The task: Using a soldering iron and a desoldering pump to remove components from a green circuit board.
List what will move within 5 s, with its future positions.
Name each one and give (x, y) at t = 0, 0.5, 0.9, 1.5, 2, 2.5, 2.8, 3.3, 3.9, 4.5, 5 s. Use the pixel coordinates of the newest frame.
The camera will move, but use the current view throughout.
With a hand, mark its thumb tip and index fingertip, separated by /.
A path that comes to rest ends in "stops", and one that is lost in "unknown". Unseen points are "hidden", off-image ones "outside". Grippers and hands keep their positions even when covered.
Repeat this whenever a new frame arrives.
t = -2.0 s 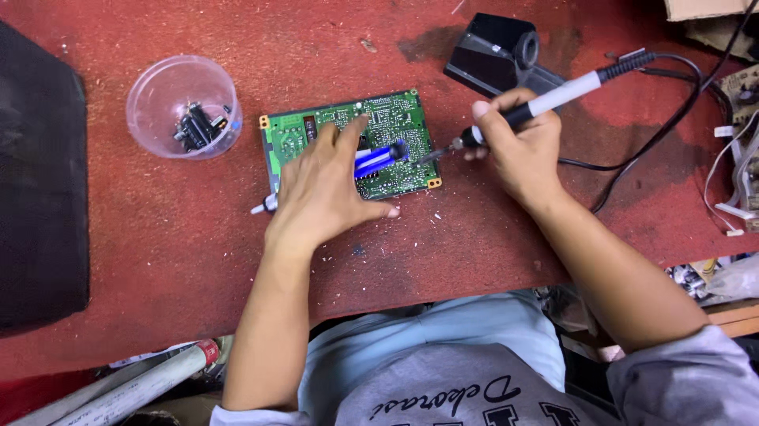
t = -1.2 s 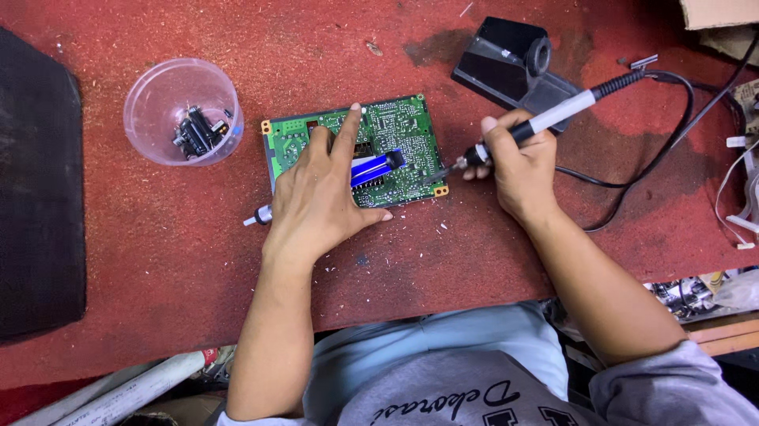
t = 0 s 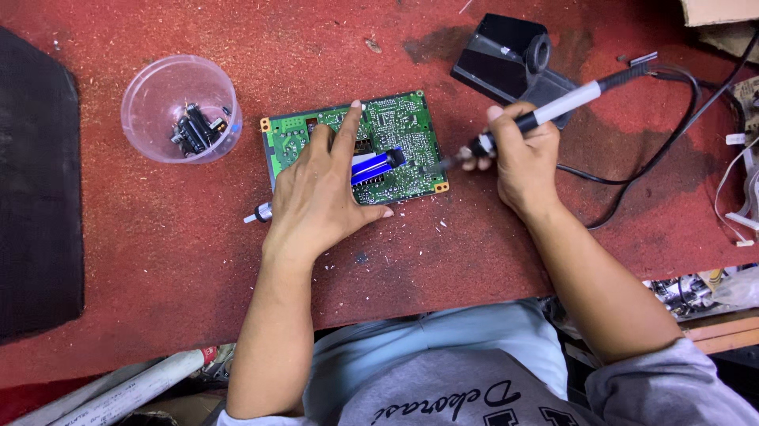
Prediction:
right hand: (494, 110)/(499, 125) (493, 105)/(494, 124) (486, 108)/(492, 129) (489, 107)/(496, 126) (491, 100)/(495, 121) (486, 106)/(494, 128) (485, 106)/(490, 129) (480, 100)/(487, 120) (489, 97)/(495, 116) (491, 101)/(500, 118) (502, 95)/(508, 115)

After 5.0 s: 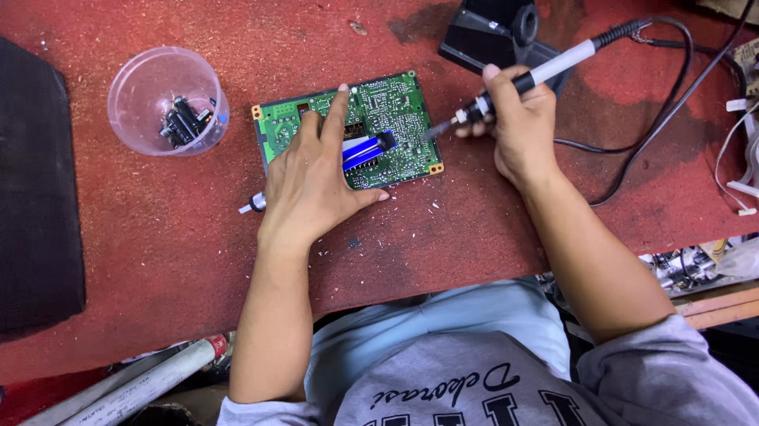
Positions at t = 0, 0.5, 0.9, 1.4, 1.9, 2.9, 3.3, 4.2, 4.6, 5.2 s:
white and black soldering iron: (530, 79) (520, 76) (510, 82) (524, 90) (518, 90) (506, 88) (510, 87) (514, 86) (590, 72) (593, 74)
blue and silver desoldering pump: (345, 157) (346, 158) (346, 157) (345, 156) (347, 157) (346, 156) (348, 158) (344, 162) (301, 154) (300, 90)
green circuit board: (346, 135) (347, 134) (347, 134) (347, 134) (347, 133) (347, 134) (347, 135) (346, 132) (361, 108) (343, 139)
left hand: (386, 201)/(341, 87) (385, 201)/(341, 87) (384, 199)/(342, 86) (385, 201)/(342, 87) (384, 200)/(342, 86) (383, 199)/(342, 87) (382, 198)/(345, 85) (373, 198)/(347, 88) (325, 119)/(312, 139) (308, 93)/(299, 101)
right hand: (488, 69)/(496, 90) (479, 66)/(485, 89) (467, 74)/(473, 95) (481, 84)/(487, 107) (473, 84)/(480, 103) (462, 81)/(469, 102) (466, 81)/(473, 100) (473, 82)/(478, 102) (597, 37)/(565, 65) (586, 44)/(554, 72)

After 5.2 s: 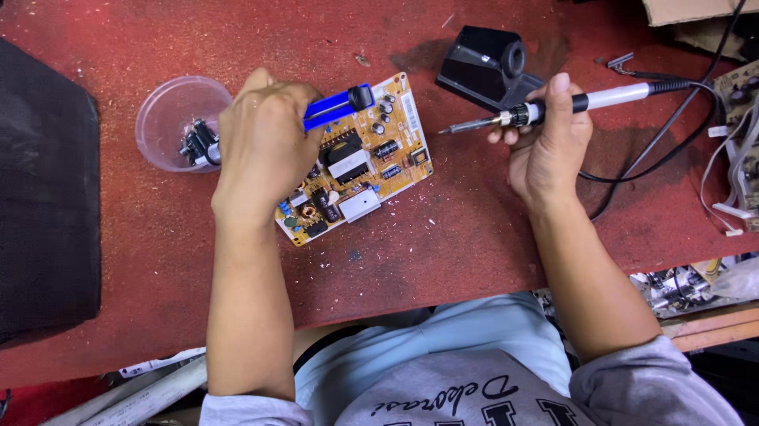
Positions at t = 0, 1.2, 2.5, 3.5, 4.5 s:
white and black soldering iron: (572, 104) (518, 119) (511, 114) (524, 107) (518, 106)
blue and silver desoldering pump: (308, 116) (353, 233) (345, 230) (347, 231) (353, 237)
green circuit board: (346, 160) (362, 160) (355, 157) (356, 160) (361, 166)
left hand: (315, 119)/(307, 126) (389, 220)/(386, 214) (377, 212)/(372, 219) (378, 208)/(370, 229) (388, 215)/(378, 237)
right hand: (563, 79)/(538, 102) (481, 107)/(478, 123) (474, 106)/(474, 124) (488, 94)/(492, 115) (480, 95)/(489, 113)

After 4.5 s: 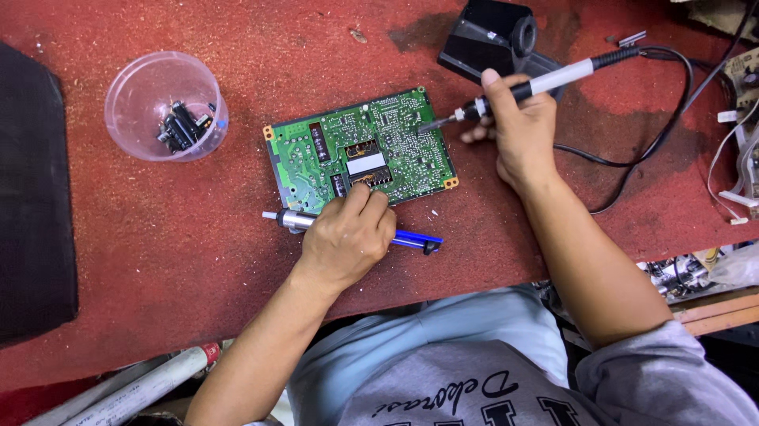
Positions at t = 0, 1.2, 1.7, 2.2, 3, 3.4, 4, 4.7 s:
white and black soldering iron: (529, 88) (514, 107) (512, 108) (510, 112) (503, 112) stops
blue and silver desoldering pump: (352, 231) (337, 221) stops
left hand: (390, 207)/(379, 230) (375, 223)/(365, 205) (379, 216)/(366, 208) (379, 215)/(366, 207) (380, 212)/(366, 208) (378, 216)/(365, 209) (377, 216)/(364, 210) (379, 210)/(365, 209)
right hand: (488, 75)/(497, 95) (479, 93)/(481, 106) (483, 92)/(481, 102) (477, 97)/(477, 109) (465, 99)/(470, 112) (471, 101)/(473, 113) (477, 96)/(475, 108) (465, 96)/(469, 107)

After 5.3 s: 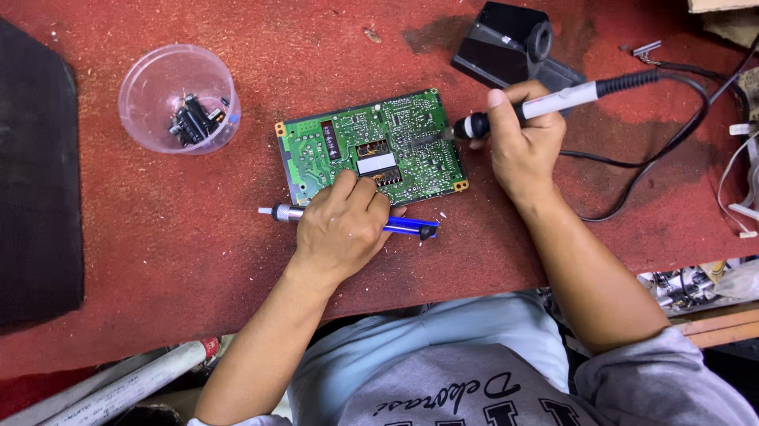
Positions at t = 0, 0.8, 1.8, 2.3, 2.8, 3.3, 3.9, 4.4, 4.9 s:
white and black soldering iron: (527, 109) (527, 112) (524, 112) (548, 96) (521, 97) (518, 95) (515, 106) (521, 101) (524, 99)
blue and silver desoldering pump: (349, 219) (348, 220) (346, 217) (109, 189) (225, 124) (224, 126) (195, 133) (212, 133) (287, 127)
left hand: (388, 211)/(376, 208) (388, 217)/(377, 209) (410, 235)/(355, 202) outside/(110, 191) (108, 115)/(219, 124) (105, 117)/(222, 125) (70, 130)/(188, 134) (94, 127)/(208, 132) (189, 114)/(289, 128)
right hand: (495, 95)/(492, 106) (498, 97)/(494, 109) (493, 100)/(490, 113) (527, 73)/(522, 93) (497, 79)/(501, 103) (493, 78)/(493, 101) (491, 90)/(494, 103) (499, 82)/(500, 106) (500, 79)/(497, 107)

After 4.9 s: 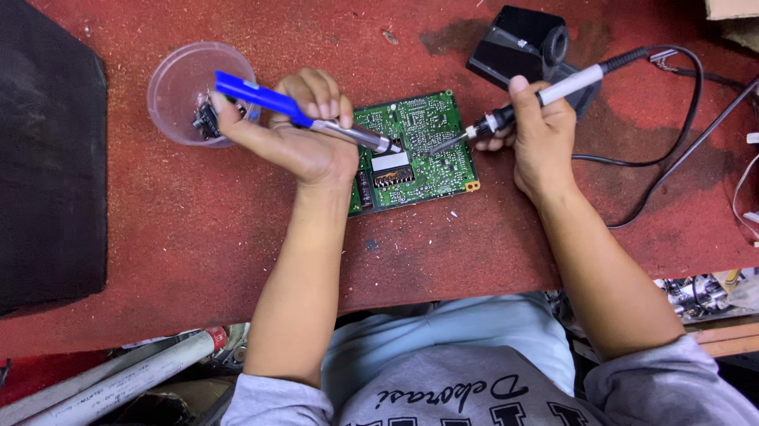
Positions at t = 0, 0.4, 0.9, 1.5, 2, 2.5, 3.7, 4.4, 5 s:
white and black soldering iron: (537, 99) (589, 93) (611, 95) (607, 93) (603, 94) (597, 96) (566, 114) (570, 114) (532, 121)
blue and silver desoldering pump: (307, 120) (357, 95) (315, 63) (253, 96) (284, 76) (349, 105) (381, 74) (459, 63) (308, 85)
left hand: (216, 104)/(308, 121) (286, 61)/(365, 95) (211, 27)/(298, 35) (205, 81)/(226, 62) (256, 71)/(258, 19) (242, 101)/(371, 136) (361, 48)/(381, 2) (449, 54)/(465, 14) (225, 101)/outside
right hand: (515, 80)/(511, 107) (577, 69)/(563, 93) (608, 67)/(585, 92) (604, 65)/(582, 91) (601, 67)/(579, 92) (587, 70)/(568, 94) (529, 97)/(534, 113) (535, 97)/(540, 112) (492, 110)/(501, 121)

